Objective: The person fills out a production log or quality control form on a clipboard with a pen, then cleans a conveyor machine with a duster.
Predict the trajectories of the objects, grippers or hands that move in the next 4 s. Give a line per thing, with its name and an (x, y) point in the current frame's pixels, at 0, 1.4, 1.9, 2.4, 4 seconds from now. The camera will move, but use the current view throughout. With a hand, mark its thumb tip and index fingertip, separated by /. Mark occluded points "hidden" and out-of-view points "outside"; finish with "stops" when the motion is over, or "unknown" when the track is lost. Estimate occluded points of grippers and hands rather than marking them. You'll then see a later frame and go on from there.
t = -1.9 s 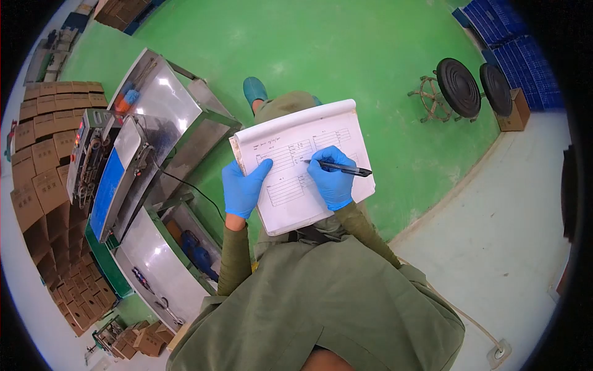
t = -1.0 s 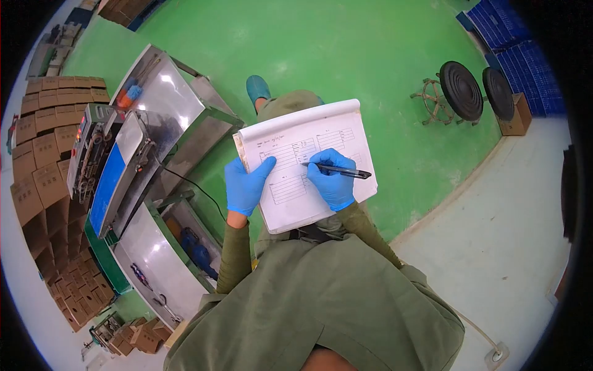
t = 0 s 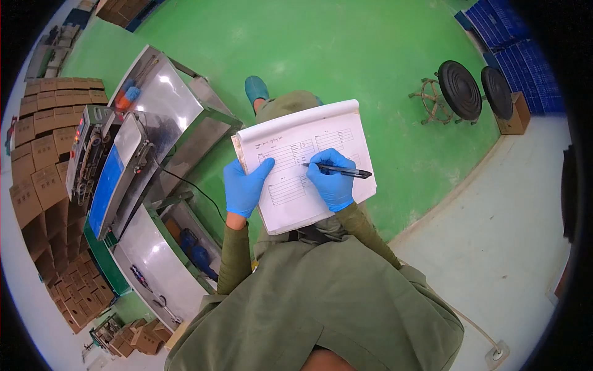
clipboard with paper forms: (304, 168) (304, 168) (285, 182) (280, 191) (93, 162)
left hand: (271, 162)/(266, 156) (270, 163)/(265, 161) (255, 173)/(251, 168) (249, 194)/(251, 184) (72, 197)/(87, 196)
right hand: (308, 166)/(313, 164) (315, 165)/(319, 164) (313, 160)/(314, 159) (300, 167)/(301, 167) (206, 9)/(219, 22)

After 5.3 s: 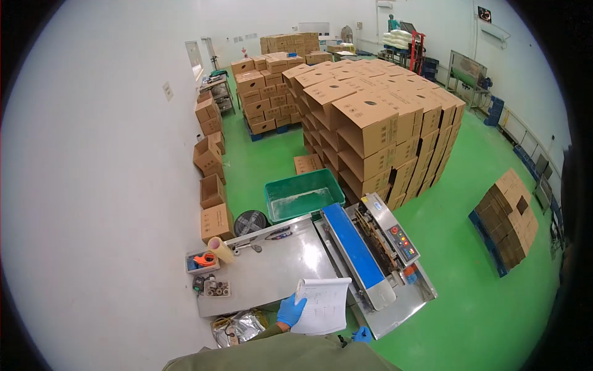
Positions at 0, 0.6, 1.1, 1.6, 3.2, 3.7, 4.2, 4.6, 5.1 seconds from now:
clipboard with paper forms: (321, 306) (310, 282) (315, 285) (320, 279) (317, 272) (309, 285) (325, 300) (349, 332) (361, 354)
black pen: (342, 340) hidden hidden hidden hidden (353, 324) (361, 341) outside outside
left hand: (306, 299)/(301, 294) (295, 284)/(286, 275) (300, 291)/(293, 281) (302, 285)/(293, 278) (297, 274)/(288, 265) (295, 278)/(293, 273) (313, 295)/(303, 289) (337, 328)/(333, 323) (351, 344)/(350, 341)
right hand: (361, 327)/(359, 328) (353, 299)/(351, 302) (350, 288)/(348, 292) (349, 286)/(348, 291) (347, 293)/(346, 299) (352, 317)/(350, 319) (360, 335)/(358, 335) outside outside

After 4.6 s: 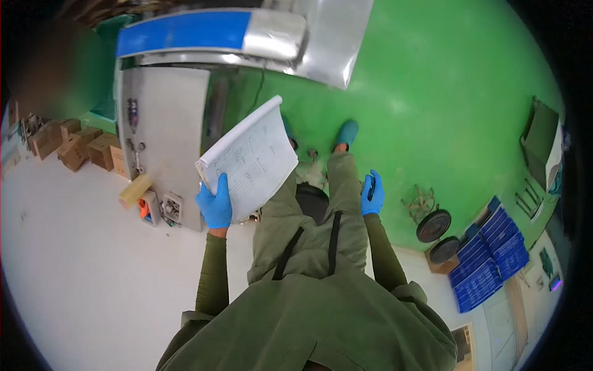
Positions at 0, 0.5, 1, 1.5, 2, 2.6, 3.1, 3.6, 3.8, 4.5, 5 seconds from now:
clipboard with paper forms: (248, 161) (330, 133) (354, 191) (351, 197) (350, 195) (351, 196) (192, 142) (164, 140) (163, 146) stops
black pen: (372, 188) (391, 181) (365, 177) (351, 167) (351, 166) (365, 175) (376, 198) (348, 179) (338, 164) hidden hidden
left hand: (223, 176)/(216, 170) (302, 132)/(299, 126) (336, 177)/(337, 173) (334, 187)/(332, 186) (334, 186)/(331, 186) (336, 186)/(337, 184) (178, 183)/(178, 177) (165, 167)/(159, 174) (179, 164)/(167, 164) (262, 188)/(265, 181) (229, 154)/(225, 149)
right hand: (368, 177)/(372, 172) (392, 170)/(394, 162) (352, 186)/(354, 182) (340, 192)/(342, 190) (340, 192)/(342, 191) (352, 192)/(353, 190) (360, 194)/(360, 191) (320, 182)/(321, 179) (316, 161)/(316, 159) (262, 191)/(266, 186) (323, 203)/(328, 197)

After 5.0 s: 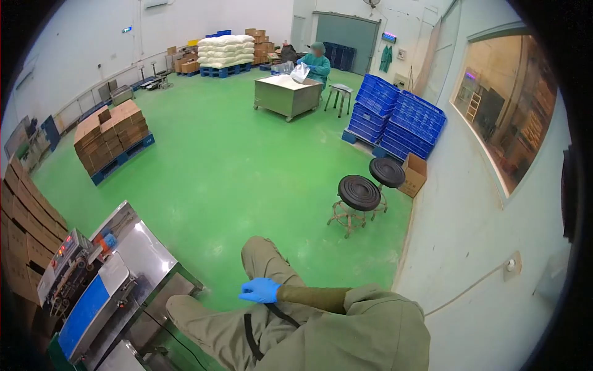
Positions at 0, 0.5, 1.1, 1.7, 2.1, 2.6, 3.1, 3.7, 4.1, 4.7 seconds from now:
orange and blue duster brush: (106, 243) (106, 243) (106, 243) (106, 243) (106, 243) (106, 243) (107, 237) (113, 214) (101, 252) (120, 237)
left hand: (159, 355)/(154, 354) (152, 359)/(141, 358) unknown
right hand: (241, 298)/(246, 295) (244, 273)/(248, 274) (237, 287)/(243, 284) (237, 287)/(244, 284) (213, 277)/(218, 276) (124, 234)/(124, 230) (123, 222)/(125, 221) (133, 207)/(136, 207) (120, 238)/(124, 238) (144, 221)/(149, 220)

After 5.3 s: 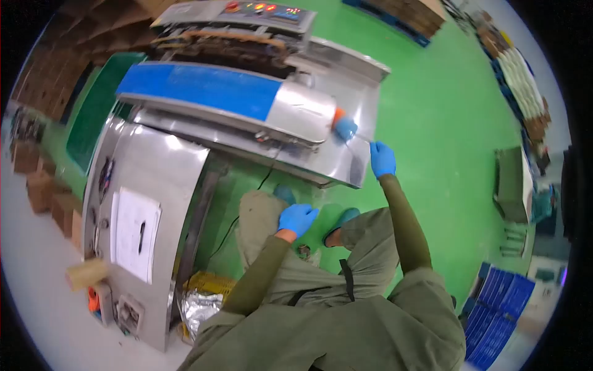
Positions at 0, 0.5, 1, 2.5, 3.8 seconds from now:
orange and blue duster brush: (344, 125) (309, 160) (392, 129) (329, 79) (329, 79)
left hand: (315, 210)/(306, 214) (280, 178)/(277, 175) (277, 188)/(273, 184) (301, 276)/(296, 276) (221, 314)/(220, 312)
right hand: (374, 142)/(376, 148) (341, 181)/(344, 185) (403, 156)/(404, 161) (370, 162)/(378, 150) (342, 228)/(347, 226)

